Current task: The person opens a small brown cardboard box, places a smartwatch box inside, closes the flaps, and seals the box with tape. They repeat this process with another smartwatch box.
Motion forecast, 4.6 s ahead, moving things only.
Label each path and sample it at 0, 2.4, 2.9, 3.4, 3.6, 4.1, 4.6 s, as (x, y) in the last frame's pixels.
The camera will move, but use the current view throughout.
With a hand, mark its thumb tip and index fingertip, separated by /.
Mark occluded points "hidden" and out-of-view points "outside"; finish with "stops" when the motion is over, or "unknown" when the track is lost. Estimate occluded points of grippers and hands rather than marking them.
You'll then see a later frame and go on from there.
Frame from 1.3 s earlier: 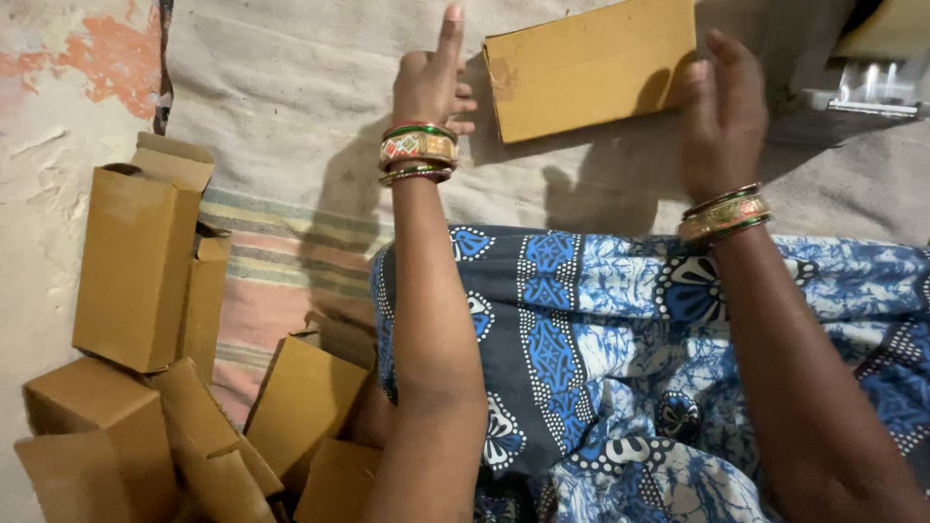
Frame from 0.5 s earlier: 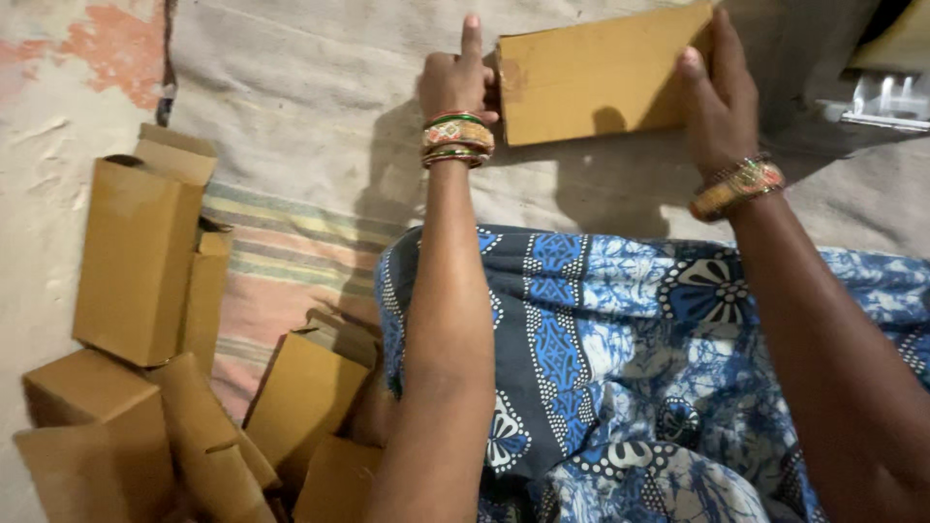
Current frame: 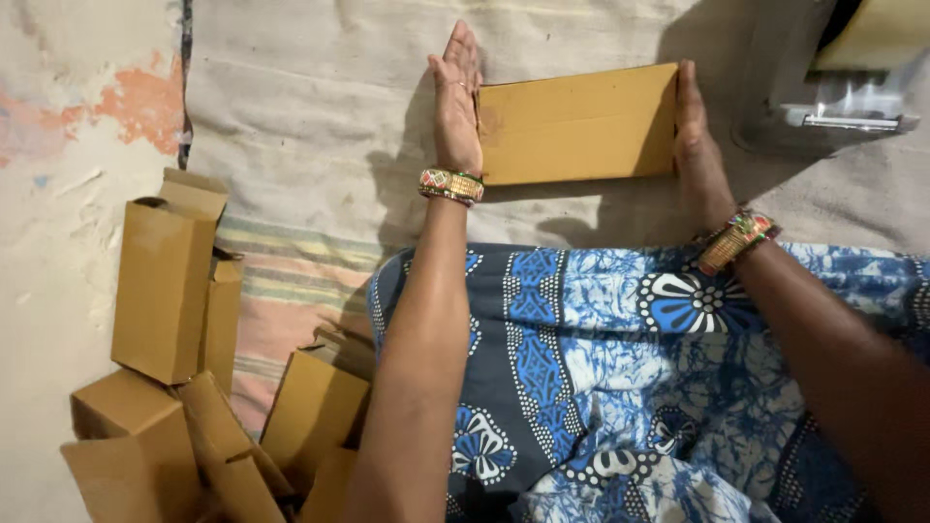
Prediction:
small brown cardboard box: (577, 125) outside outside outside outside outside hidden
black smartwatch box (printed lid): hidden outside outside (532, 2) (609, 102) (621, 122) (655, 100)
left hand: (431, 63)/(457, 20) (500, 77)/(506, 73) (460, 72)/(470, 72) (489, 65)/(498, 49) (555, 94)/(558, 55) (590, 119)/(584, 63) (561, 108)/(567, 81)
right hand: (696, 134)/(698, 72) outside (521, 17)/outside (543, 73)/outside (642, 180)/(669, 102) (650, 182)/(663, 120) (681, 156)/(680, 99)

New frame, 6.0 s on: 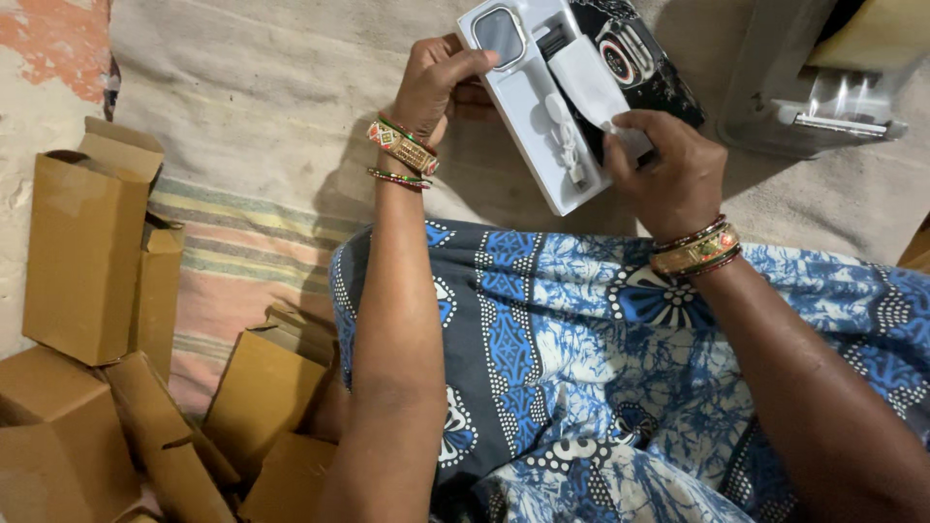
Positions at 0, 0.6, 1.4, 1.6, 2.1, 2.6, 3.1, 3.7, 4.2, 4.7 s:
white smartwatch tray: (549, 102) (542, 106) (565, 111) (566, 112) (568, 119) (575, 157) (556, 122) (558, 153) (547, 144) (533, 85)
white paper leaflet: (593, 90) (657, 54) (670, 53) stops
white charging cable: (565, 137) (561, 145) (683, 98) (675, 99) (577, 162) (582, 203) (566, 160) (557, 201) (546, 191) (549, 117)
black watch strap: (552, 39) (573, 98) (596, 108) (593, 107) (590, 86) (603, 145) (593, 129) (597, 185) (600, 173) (625, 90)
smartwatch body: (498, 38) (490, 42) (511, 60) (508, 60) (519, 67) (542, 105) (504, 61) (527, 95) (512, 83) (462, 32)
left hand: (489, 54)/(498, 57) (474, 58)/(485, 52) (496, 74)/(504, 72) (498, 74)/(502, 75) (505, 84)/(512, 79) (525, 117)/(543, 107) (487, 75)/(497, 68) (504, 101)/(529, 80) (494, 88)/(510, 75) (448, 49)/(462, 27)
right hand: (616, 134)/(631, 114) (628, 114)/(648, 94) (704, 76)/(675, 80) (701, 79)/(671, 78) (607, 131)/(605, 110) (614, 175)/(601, 105) (656, 119)/(686, 116) (594, 176)/(588, 135) (607, 160)/(623, 135) (711, 84)/(726, 80)

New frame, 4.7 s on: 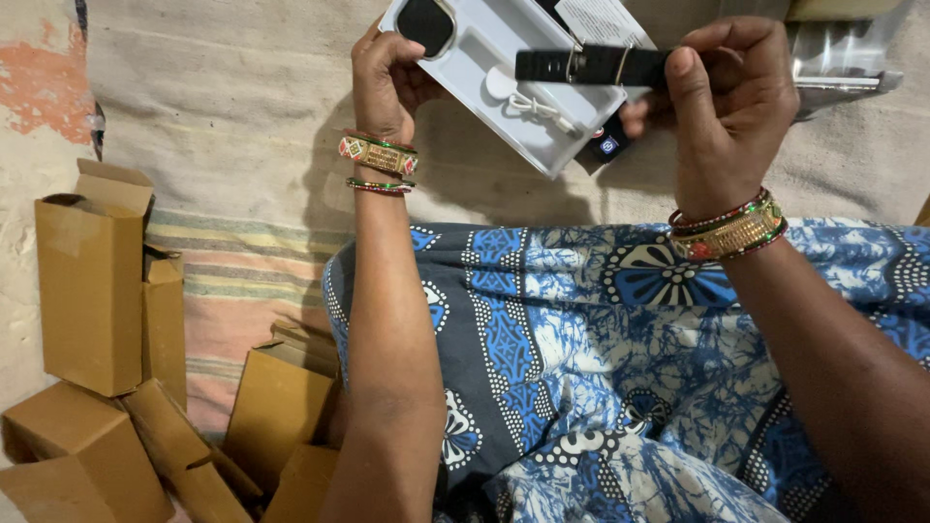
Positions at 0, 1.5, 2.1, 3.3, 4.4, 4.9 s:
white smartwatch tray: (506, 70) (575, 162) (589, 168) (576, 150) (585, 166) (510, 99)
white paper leaflet: (603, 23) (603, 23) (603, 23) (603, 23) (603, 23) (609, 46)
white charging cable: (526, 102) (599, 211) (622, 212) (594, 192) (603, 213) (529, 135)
black watch strap: (593, 67) (608, 159) hidden (624, 181) hidden (546, 88)
smartwatch body: (424, 25) (543, 113) (557, 102) (635, 87) (551, 117) (440, 43)
left hand: (412, 44)/(424, 19) (528, 137)/(549, 113) (554, 142)/(585, 72) (524, 134)/(546, 72) (540, 152)/(565, 74) (429, 69)/(440, 3)
right hand: (683, 50)/(700, 43) (563, 153)/(563, 111) (587, 119)/(570, 92) (690, 54)/(605, 36) (572, 114)/(566, 99) (631, 86)/(648, 40)

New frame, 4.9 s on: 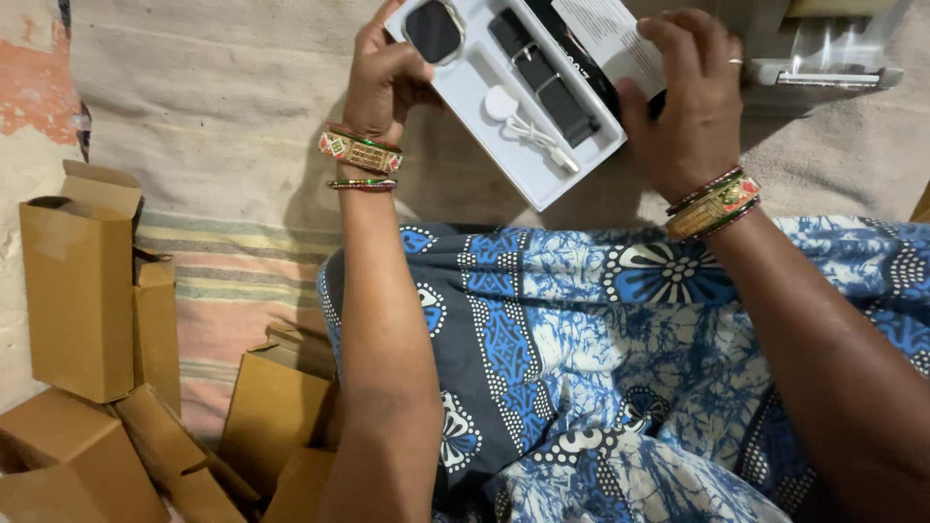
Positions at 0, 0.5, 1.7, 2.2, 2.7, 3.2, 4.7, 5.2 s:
black smartwatch box (printed lid): (578, 51) (578, 51) (577, 55) (512, 88) (517, 93) (529, 75) (527, 73) (530, 66)
white smartwatch tray: (506, 90) (514, 95) (456, 70) (496, 136) hidden hidden hidden hidden
white paper leaflet: (613, 38) (636, 27) (426, 63) hidden hidden hidden hidden hidden
white charging cable: (526, 128) (532, 133) (505, 119) hidden hidden hidden hidden hidden
black watch strap: (543, 78) (549, 86) (490, 51) hidden hidden hidden hidden hidden
smartwatch body: (433, 30) (451, 42) hidden hidden hidden hidden hidden hidden
left hand: (422, 58)/outside (444, 64)/outside (346, 32)/(343, 20) (447, 92)/(450, 29) (443, 44)/(457, 33) (450, 65)/(424, 96) (447, 60)/(427, 67) (448, 51)/(427, 56)
right hand: (631, 77)/(650, 30) (674, 49)/(685, 18) (587, 146)/(621, 33) (548, 171)/(574, 81) (525, 204)/(543, 109) (605, 143)/(567, 91) (590, 141)/(564, 87) (607, 92)/(659, 24)

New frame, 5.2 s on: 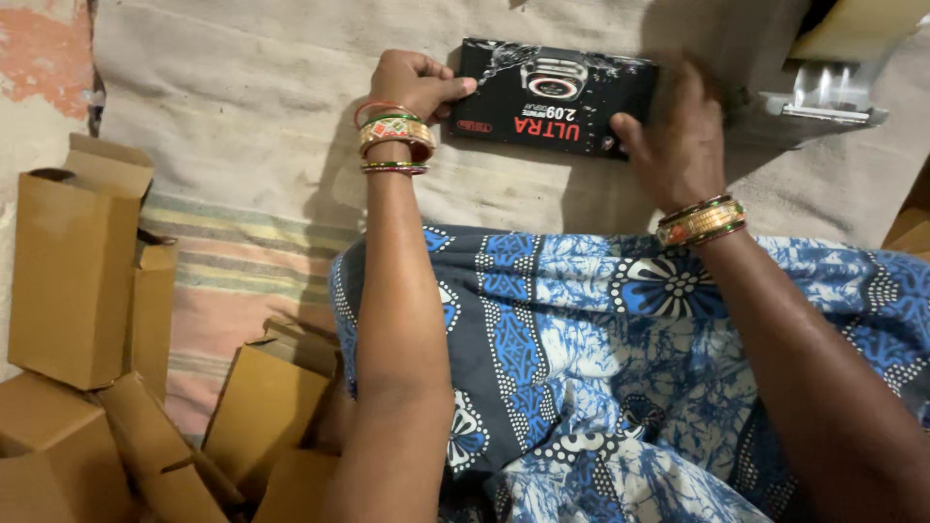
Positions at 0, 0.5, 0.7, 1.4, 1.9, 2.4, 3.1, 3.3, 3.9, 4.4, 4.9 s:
small brown cardboard box: hidden hidden hidden (589, 67) (610, 156) (678, 199) (668, 216) (693, 239) (734, 231) (661, 207) (678, 262)
black smartwatch box (printed lid): (549, 99) (562, 100) (556, 110) (668, 115) (786, 165) outside (916, 228) outside outside (869, 210) (838, 235)
left hand: (470, 83)/(449, 85) outside outside outside (617, 94)/(615, 36) (651, 174)/(650, 130) (611, 136)/(631, 144) (647, 184)/(702, 145) (693, 207)/(711, 159) (610, 146)/(606, 159) (670, 226)/(666, 185)
right hand: (614, 129)/(663, 73) (594, 145)/(651, 85) (593, 148)/(624, 102) (703, 129)/(740, 102) (839, 177)/(891, 150) outside outside outside outside outside outside

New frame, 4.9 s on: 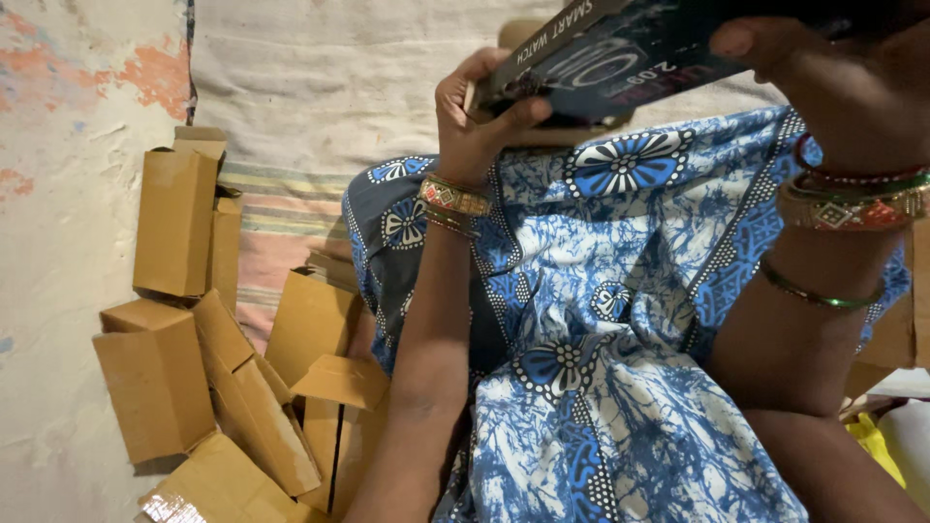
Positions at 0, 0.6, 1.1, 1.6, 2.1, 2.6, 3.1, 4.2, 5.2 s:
small brown cardboard box: (559, 134) (553, 129) (565, 132) (533, 121) (529, 81) (527, 32) outside (534, 5) (524, 35)
black smartwatch box (printed lid): (632, 58) (630, 59) (579, 65) (532, 101) (530, 62) (527, 12) (529, 7) (538, 33) (523, 15)
left hand: (541, 103)/(527, 71) (495, 101)/(518, 70) (559, 111)/(546, 72) (492, 101)/(501, 67) (474, 41)/(484, 22) outside (513, 32)/outside (485, 39)/(523, 6) (479, 19)/outside
right hand: (735, 64)/(752, 24) (736, 62)/(758, 19) (635, 70)/(648, 34) (634, 46)/(621, 25) (599, 43)/(607, 31) (560, 18)/outside outside (553, 49)/(569, 10) (561, 24)/outside

